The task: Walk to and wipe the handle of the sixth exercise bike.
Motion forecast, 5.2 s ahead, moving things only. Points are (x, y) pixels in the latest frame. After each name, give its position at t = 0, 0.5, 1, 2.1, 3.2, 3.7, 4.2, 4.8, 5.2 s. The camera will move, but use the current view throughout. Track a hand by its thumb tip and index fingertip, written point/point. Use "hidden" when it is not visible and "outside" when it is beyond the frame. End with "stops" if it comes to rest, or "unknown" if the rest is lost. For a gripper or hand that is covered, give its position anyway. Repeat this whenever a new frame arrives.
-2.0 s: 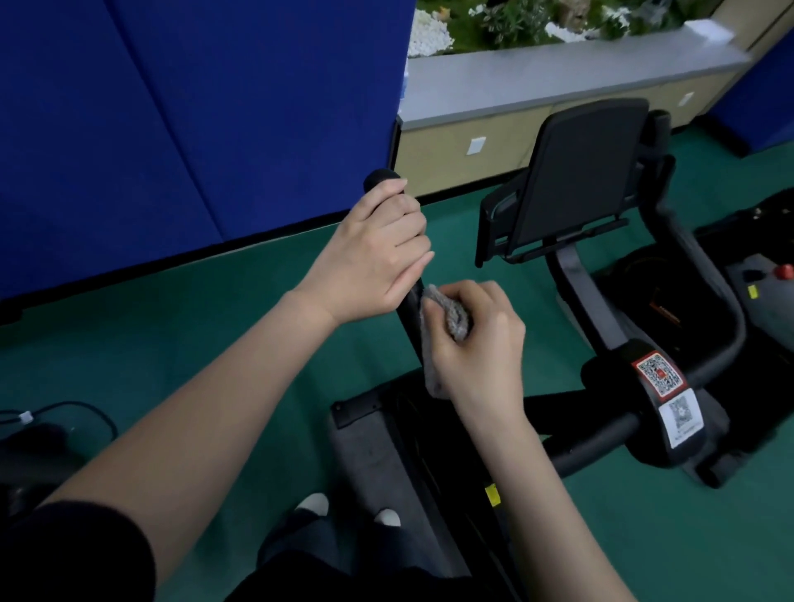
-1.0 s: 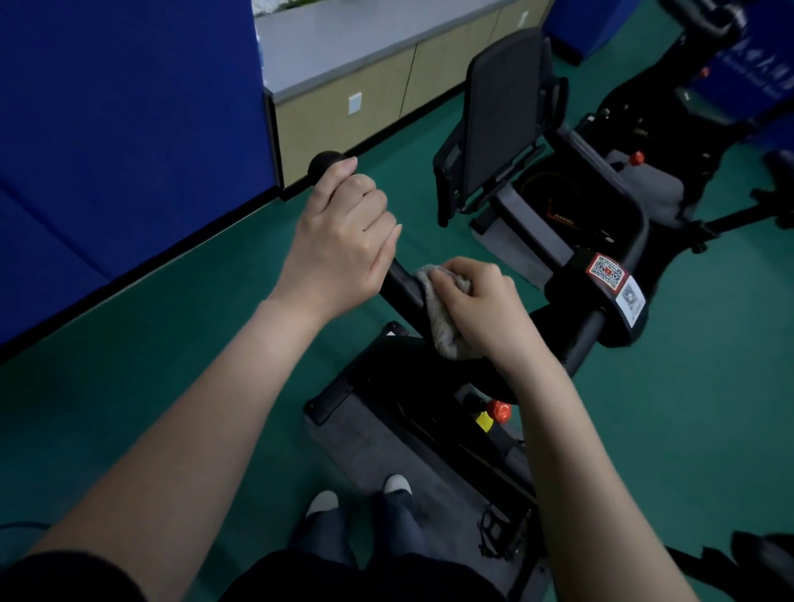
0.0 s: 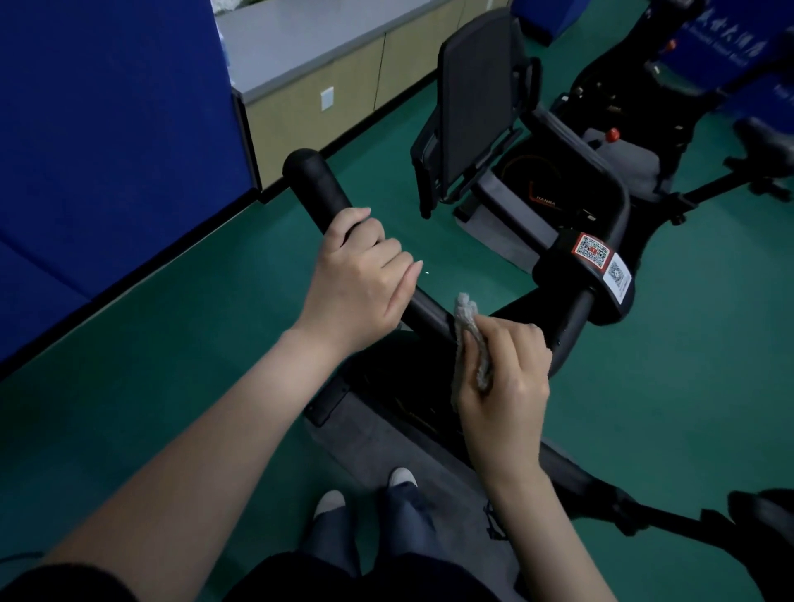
grey cleaning cloth: (473, 341) (450, 326) (409, 397) (375, 349) (524, 406) (493, 358) (478, 346) (487, 351) (503, 360)
left hand: (412, 247)/(391, 266) (409, 255)/(390, 265) (396, 259)/(386, 253) (402, 268)/(395, 250) (449, 305)/(439, 303) (440, 302)/(439, 302) (435, 296)/(435, 301) stops
right hand: (474, 331)/(473, 321) (456, 333)/(457, 321) (434, 381)/(423, 374) (383, 327)/(390, 314) (537, 394)/(560, 380) (492, 375)/(500, 344) (470, 339)/(466, 318) (479, 313)/(480, 329) (483, 327)/(492, 344)

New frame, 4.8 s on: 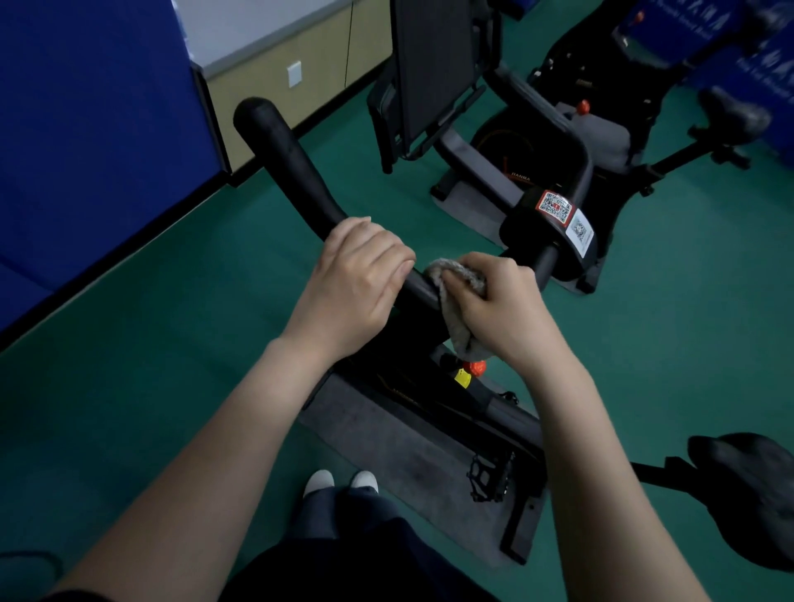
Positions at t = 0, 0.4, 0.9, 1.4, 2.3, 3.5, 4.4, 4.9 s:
grey cleaning cloth: (454, 304) (471, 313) (481, 300) (520, 292) (562, 267) (532, 243) (522, 252) (566, 341)
left hand: (401, 253)/(400, 259) (401, 251)/(399, 257) (410, 251)/(405, 254) (466, 279)/(441, 293) (480, 287)/(461, 293) (478, 283)/(458, 292) (434, 258)/(416, 279) (511, 295)/(499, 288)
right hand: (444, 267)/(447, 283) (450, 282)/(459, 298) (466, 286)/(469, 293) (523, 290)/(526, 270) (558, 273)/(564, 264) (535, 244)/(521, 230) (530, 242)/(520, 238) (575, 343)/(570, 325)

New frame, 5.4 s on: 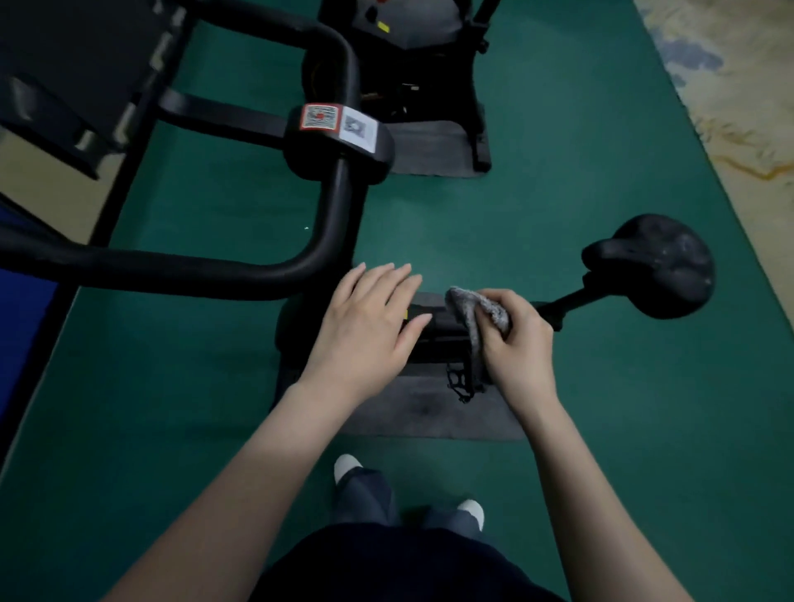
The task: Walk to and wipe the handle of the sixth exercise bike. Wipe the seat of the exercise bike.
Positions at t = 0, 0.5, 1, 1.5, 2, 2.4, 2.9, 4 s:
grey cleaning cloth: (474, 317) (698, 423) outside outside outside outside outside outside
left hand: (424, 312)/(411, 275) (622, 402)/(596, 356) (746, 448)/(712, 400) (741, 391)/(711, 355) (708, 360)/(673, 331) (769, 360)/(720, 339) outside/(760, 343) (750, 300)/(707, 309)
right hand: (482, 308)/(475, 302) (705, 417)/(695, 407) outside outside outside outside outside outside/(793, 206)

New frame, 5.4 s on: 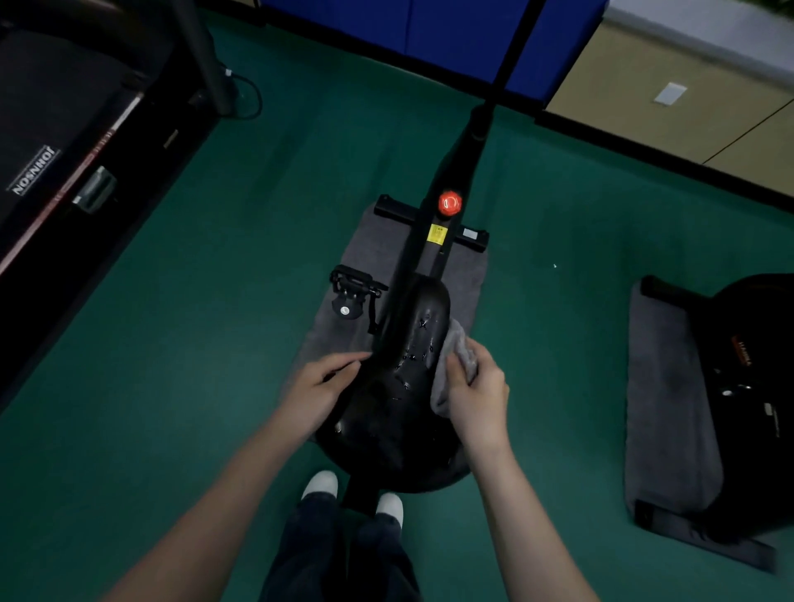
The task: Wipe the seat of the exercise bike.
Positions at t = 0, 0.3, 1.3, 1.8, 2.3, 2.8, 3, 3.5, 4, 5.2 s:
grey cleaning cloth: (452, 362) (424, 306) (389, 303) (458, 371) (490, 412) (488, 426) (455, 412) (433, 403) (403, 375) (312, 426)
left hand: (359, 367)/(374, 356) (359, 365)/(372, 353) (359, 362)/(372, 352) (360, 365)/(372, 356) (358, 365)/(370, 351) (354, 365)/(370, 356) (349, 359)/(368, 360) (329, 382)/(349, 368) (365, 493)/(328, 376) (368, 479)/(324, 411)
right hand: (452, 355)/(451, 336) (434, 338)/(423, 302) (400, 299)/(391, 307) (458, 358)/(453, 364) (490, 420)/(476, 412) (490, 435)/(481, 417) (461, 441)/(455, 402) (455, 442)/(439, 395) (418, 408)/(400, 364) (337, 416)/(291, 433)

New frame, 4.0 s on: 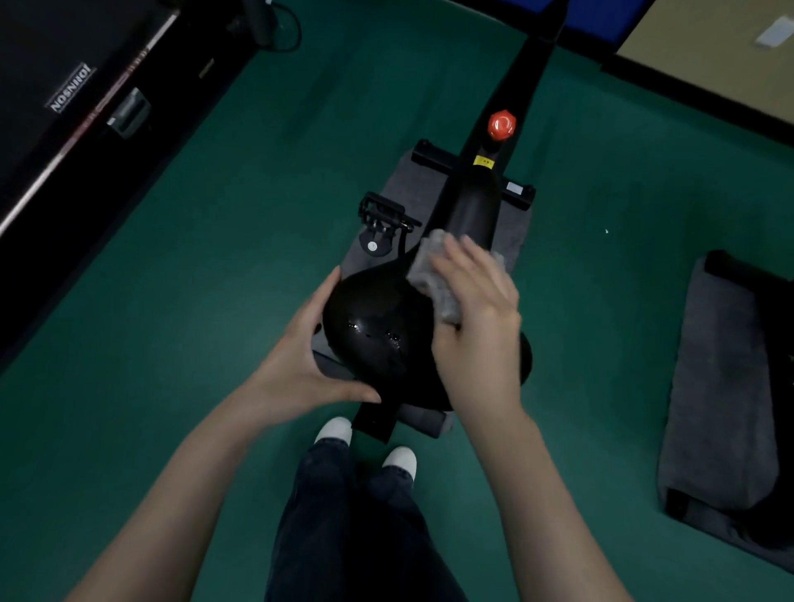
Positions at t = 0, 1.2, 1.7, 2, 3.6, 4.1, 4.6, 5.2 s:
grey cleaning cloth: (437, 273) (323, 318) (322, 303) (367, 349) hidden hidden (461, 376) (429, 328)
left hand: (381, 400)/(347, 270) (385, 385)/(340, 314) (378, 383)/(339, 322) (365, 378)/(334, 306) (334, 352)/(342, 284) (331, 341)/(338, 285) (330, 344)/(344, 284) (328, 342)/(345, 281)
right hand: (452, 315)/(435, 259) (354, 308)/(299, 323) (325, 301)/(297, 310) (409, 376)/(352, 379) unknown

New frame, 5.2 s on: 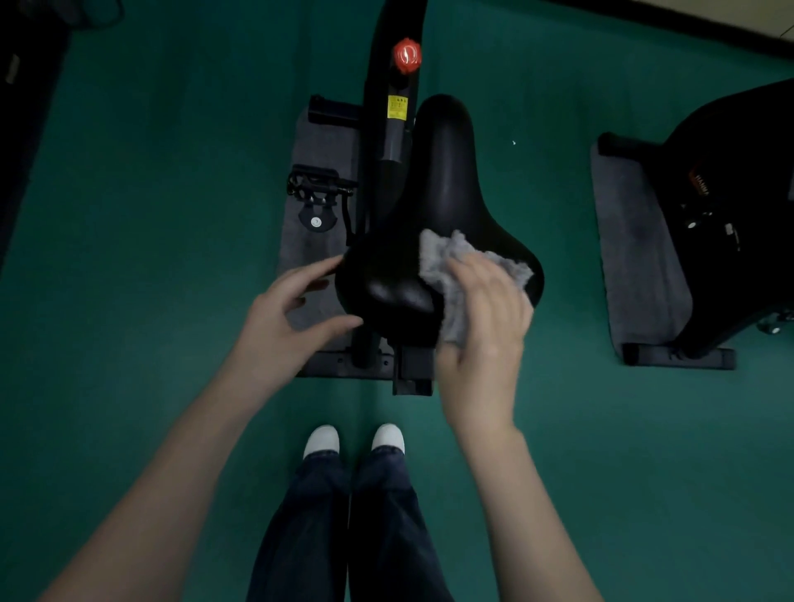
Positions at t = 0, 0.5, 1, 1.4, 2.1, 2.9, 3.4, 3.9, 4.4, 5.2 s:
grey cleaning cloth: (454, 273) (501, 306) (695, 483) outside outside outside outside outside outside outside
left hand: (359, 323)/(348, 257) (363, 326)/(352, 265) (446, 414)/(440, 321) (747, 529)/(730, 440) outside outside outside outside outside outside
right hand: (473, 340)/(454, 261) (509, 320)/(482, 265) (704, 485)/(705, 440) outside outside outside outside outside outside outside

